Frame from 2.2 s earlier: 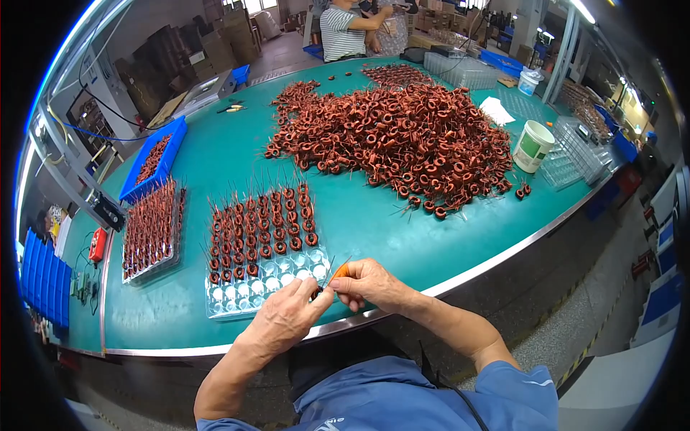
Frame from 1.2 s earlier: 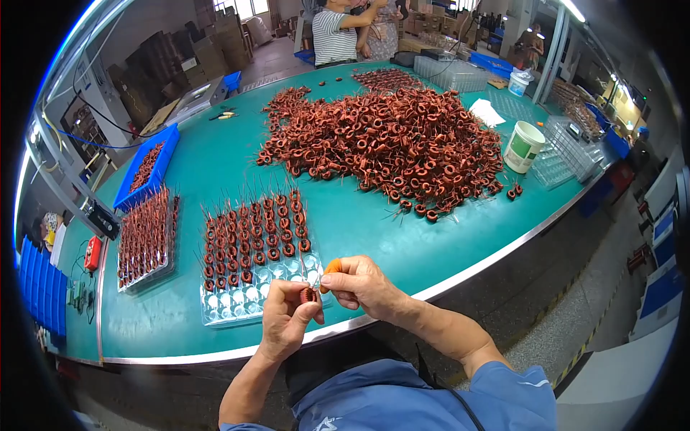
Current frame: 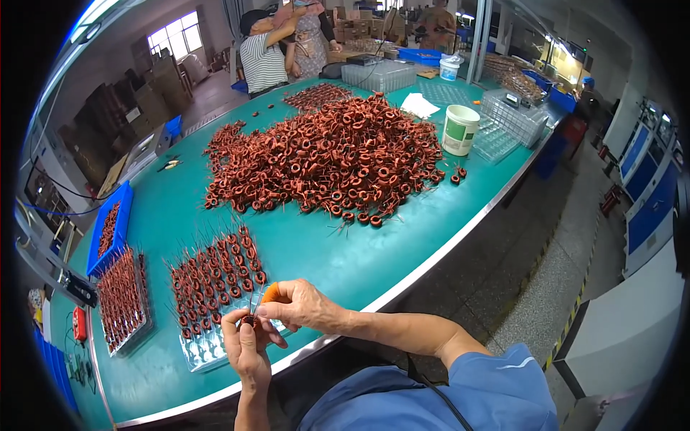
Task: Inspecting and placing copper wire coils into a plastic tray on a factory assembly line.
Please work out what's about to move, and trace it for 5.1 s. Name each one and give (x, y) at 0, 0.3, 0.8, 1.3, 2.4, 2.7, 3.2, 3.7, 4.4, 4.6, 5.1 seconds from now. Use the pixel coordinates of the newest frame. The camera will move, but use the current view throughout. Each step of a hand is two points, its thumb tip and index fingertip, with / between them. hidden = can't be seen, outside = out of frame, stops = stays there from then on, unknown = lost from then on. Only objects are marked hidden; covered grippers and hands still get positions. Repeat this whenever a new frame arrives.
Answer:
copper wire ring coil: (249, 322) (252, 311) (261, 318) (270, 317) (212, 312) (221, 297) (229, 308) stops
copper wire ring coil: hidden hidden hidden hidden hidden hidden hidden hidden (379, 179) (375, 165) (292, 262)
left hand: (242, 324)/(246, 312) (259, 311)/(260, 294) (256, 316)/(261, 305) (269, 316)/(277, 313) (213, 308)/(211, 305) (224, 299)/(222, 297) (225, 305)/(222, 306) (213, 329)/(214, 326) (217, 333)/(218, 331) (220, 333)/(222, 329) (294, 273)/(302, 264)
right hand: (263, 307)/(263, 309) (290, 289)/(281, 282) (273, 308)/(265, 293) (275, 307)/(272, 304) (326, 301)/(322, 297) (324, 300)/(320, 298) (316, 308)/(313, 304) (377, 199)/(376, 186) (376, 184)/(383, 182) (372, 168)/(377, 167) (305, 276)/(297, 264)

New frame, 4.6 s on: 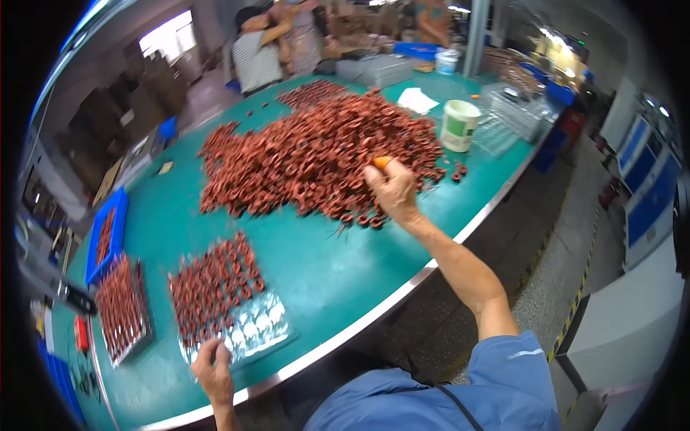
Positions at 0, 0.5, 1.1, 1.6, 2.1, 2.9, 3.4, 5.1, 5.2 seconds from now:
copper wire ring coil: (374, 167) (290, 271) (296, 301) (287, 316) (303, 309) (282, 311) (274, 313) (297, 322) (297, 320)
left hand: (221, 345)/(222, 340) (293, 282)/(301, 272) (293, 301)/(303, 290) (287, 303)/(302, 306) (300, 310)/(308, 302) (273, 307)/(287, 304) (279, 307)/(282, 302) (284, 317)/(312, 316) (286, 317)/(312, 314)
right hand: (371, 170)/(376, 168) (304, 285)/(296, 273) (313, 306)/(311, 302) (307, 326)/(297, 310) (308, 294)/(307, 284) (301, 290)/(302, 291) (298, 291)/(296, 292) (314, 305)/(318, 297) (314, 301)/(319, 297)

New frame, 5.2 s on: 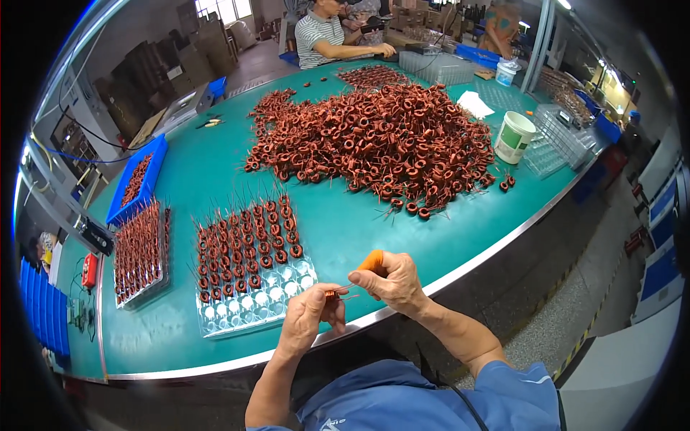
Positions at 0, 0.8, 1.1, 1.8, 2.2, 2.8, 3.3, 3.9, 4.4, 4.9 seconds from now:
copper wire ring coil: (330, 295) (329, 299) (329, 294) (340, 297) (340, 300) (342, 301) (339, 288) (323, 299) (329, 288) (317, 299)
left hand: (320, 290)/(344, 292) (332, 295)/(340, 293) (329, 291)/(339, 291) (353, 305)/(344, 283) (349, 313)/(348, 288) (347, 309)/(341, 295) (338, 297)/(338, 275) (321, 298)/(324, 286) (343, 293)/(336, 276) (329, 297)/(330, 291)
right hand: (352, 278)/(356, 275) (356, 271)/(349, 265) (364, 274)/(356, 274) (367, 273)/(355, 279) (355, 278)/(352, 288) (349, 285)/(357, 286) (360, 268)/(360, 278) (338, 284)/(329, 272) (352, 264)/(341, 265) (350, 257)/(341, 257)

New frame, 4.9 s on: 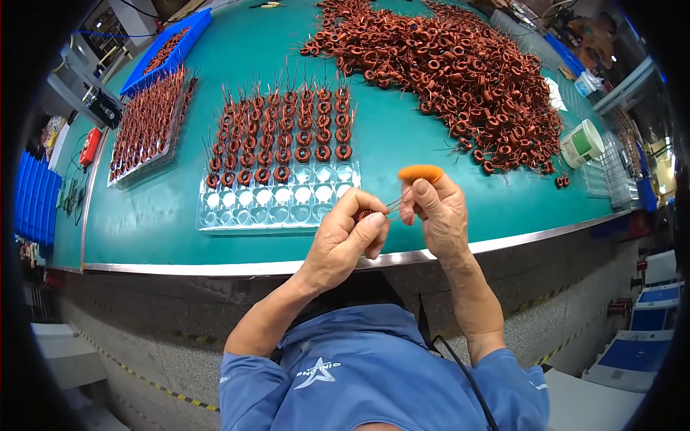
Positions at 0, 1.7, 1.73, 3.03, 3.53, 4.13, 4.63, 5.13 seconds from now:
copper wire ring coil: (365, 218) (313, 174) (311, 176) (285, 153) stops
left hand: (382, 219)/(382, 212) (310, 169)/(304, 168) (309, 170)/(304, 169) (317, 211)/(324, 177) (319, 210)/(324, 176) (327, 207)/(328, 177) stops
right hand: (422, 181)/(405, 177) (441, 202)/(437, 193) (441, 202)/(436, 193) (514, 138)/(517, 130) (499, 121)/(498, 114) (492, 167)/(505, 152) (500, 185)/(506, 175) (478, 200)/(486, 186)

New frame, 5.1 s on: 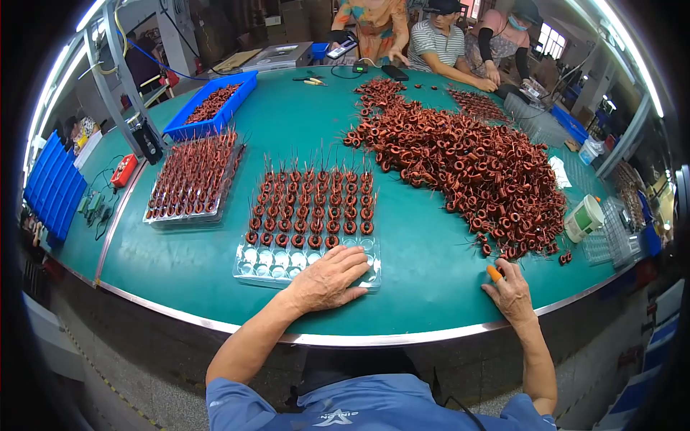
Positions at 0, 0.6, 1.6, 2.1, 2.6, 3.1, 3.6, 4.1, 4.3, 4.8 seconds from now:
copper wire ring coil: hidden (522, 239) (393, 258) (392, 270) (389, 271) (389, 267) (380, 250) stops
left hand: (364, 292)/(367, 265) (363, 290)/(365, 265) (389, 256)/(402, 250) (392, 268)/(402, 264) (393, 270)/(403, 266) (391, 265)/(400, 262) (384, 249)/(393, 248) (379, 236)/(392, 241) (378, 234)/(391, 239) (377, 240)/(391, 244)
right hand: (489, 284)/(496, 272) (524, 237)/(518, 232) (399, 254)/(405, 228) (399, 261)/(397, 247) (399, 262)/(396, 249) (398, 257)/(397, 249) (399, 250)/(405, 242) (403, 243)/(400, 240) (406, 236)/(395, 240) (403, 241)/(395, 245)

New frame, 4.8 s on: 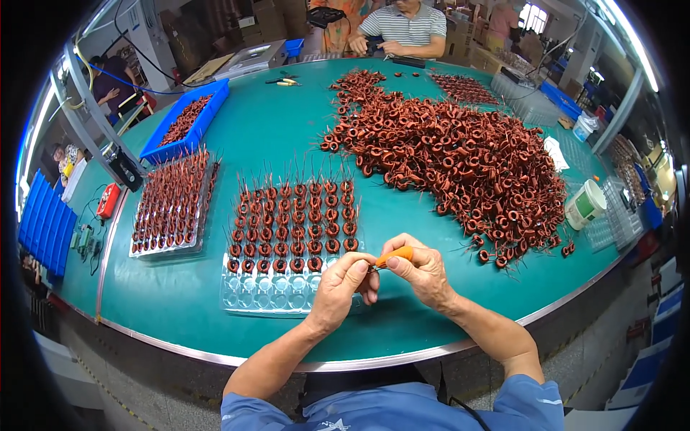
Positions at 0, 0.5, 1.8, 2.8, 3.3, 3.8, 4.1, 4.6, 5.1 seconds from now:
left hand: (361, 262)/(378, 262) (377, 278)/(379, 256) (379, 281)/(379, 263) (379, 281)/(379, 262) (380, 282)/(380, 263) stops
right hand: (389, 261)/(381, 264) (393, 252)/(385, 261) (395, 241)/(385, 258) (396, 239)/(385, 258) (395, 240)/(384, 258) stops

